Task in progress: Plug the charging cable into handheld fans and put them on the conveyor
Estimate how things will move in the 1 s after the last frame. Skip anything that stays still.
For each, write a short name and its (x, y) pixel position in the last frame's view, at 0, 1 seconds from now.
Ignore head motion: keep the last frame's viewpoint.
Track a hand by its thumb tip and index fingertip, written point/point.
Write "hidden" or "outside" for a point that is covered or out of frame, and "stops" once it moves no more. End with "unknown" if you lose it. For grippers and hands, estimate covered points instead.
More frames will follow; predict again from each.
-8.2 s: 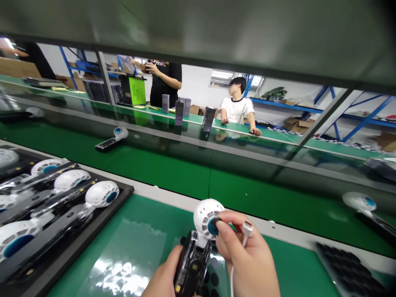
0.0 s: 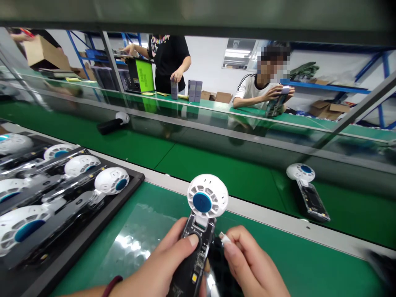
white and black handheld fan: (198, 233) (193, 217)
white charging cable: (225, 241) (231, 229)
left hand: (198, 230)/(200, 216) (189, 209)/(193, 205)
right hand: (224, 242)/(226, 259) (235, 228)/(234, 244)

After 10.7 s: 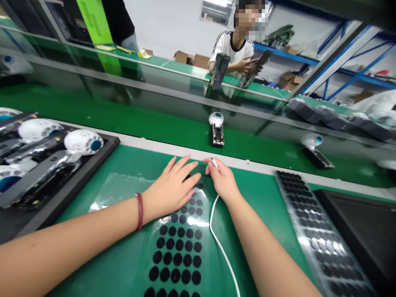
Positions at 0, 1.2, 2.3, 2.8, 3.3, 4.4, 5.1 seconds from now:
white charging cable: (213, 231) (218, 243) (220, 214) (218, 212) (214, 212) (204, 215) (204, 222)
round black sticker: hidden hidden (168, 215) (176, 215) (182, 215) (174, 184) (196, 169)
left hand: (194, 193)/(201, 180) outside (162, 254)/(173, 251) unknown
right hand: (209, 165)/(203, 163) (210, 165)/(203, 161) (221, 158)/(215, 156) (221, 158)/(215, 156) (205, 169)/(200, 164) (179, 193)/(173, 183) (198, 169)/(198, 161)

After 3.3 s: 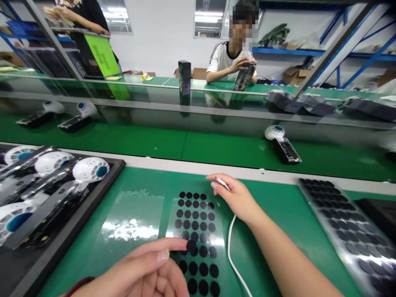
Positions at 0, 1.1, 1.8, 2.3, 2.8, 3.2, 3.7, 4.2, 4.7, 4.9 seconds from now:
white and black handheld fan: (78, 117) (78, 117) (78, 117) (78, 117) (78, 117) (78, 117) (78, 117) (78, 117) (78, 117) (132, 103)
white charging cable: (230, 239) (217, 247) (219, 256) (219, 257) (219, 257) (219, 256) (221, 228) (220, 214) (214, 192) (212, 185)
round black sticker: (192, 246) (181, 206) (203, 187) (202, 187) (202, 189) (202, 189) hidden hidden hidden hidden
left hand: (167, 247)/(186, 244) (160, 232)/(173, 217) outside/(193, 265) outside outside (139, 269)/(160, 228) (143, 205)/(148, 205) (133, 192)/(134, 204) (146, 126)/(144, 125) (152, 128)/(150, 129)
right hand: (214, 186)/(207, 181) (187, 218)/(178, 207) (205, 188)/(205, 179) stops

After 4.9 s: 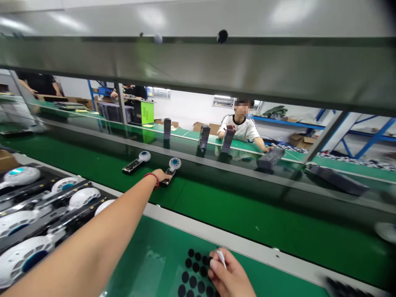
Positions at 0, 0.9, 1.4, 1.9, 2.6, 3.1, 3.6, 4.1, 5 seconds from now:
white and black handheld fan: (171, 171) (195, 266) (197, 264) (198, 266) (197, 265) (194, 260) (188, 258) (182, 256) (193, 250)
white charging cable: (222, 260) (217, 266) (211, 274) (209, 274) (204, 280) (204, 286) (220, 270) (206, 272) (202, 265)
round black sticker: hidden hidden (196, 267) (196, 269) (195, 265) (195, 263) (188, 266) (182, 263) (187, 252)
left hand: (171, 175)/(169, 175) (199, 289)/(188, 254) (197, 295)/(192, 260) (197, 295)/(192, 260) (197, 295)/(194, 259) (198, 286)/(193, 261) (191, 279)/(195, 264) (184, 257)/(193, 263) (184, 238)/(190, 243)
right hand: (213, 260)/(215, 260) (207, 262)/(205, 265) (208, 271)/(198, 270) (211, 276)/(197, 276) (211, 284)/(195, 275) (210, 283)/(191, 267) (218, 265)/(215, 264) (209, 282)/(204, 274) (216, 267)/(207, 264)

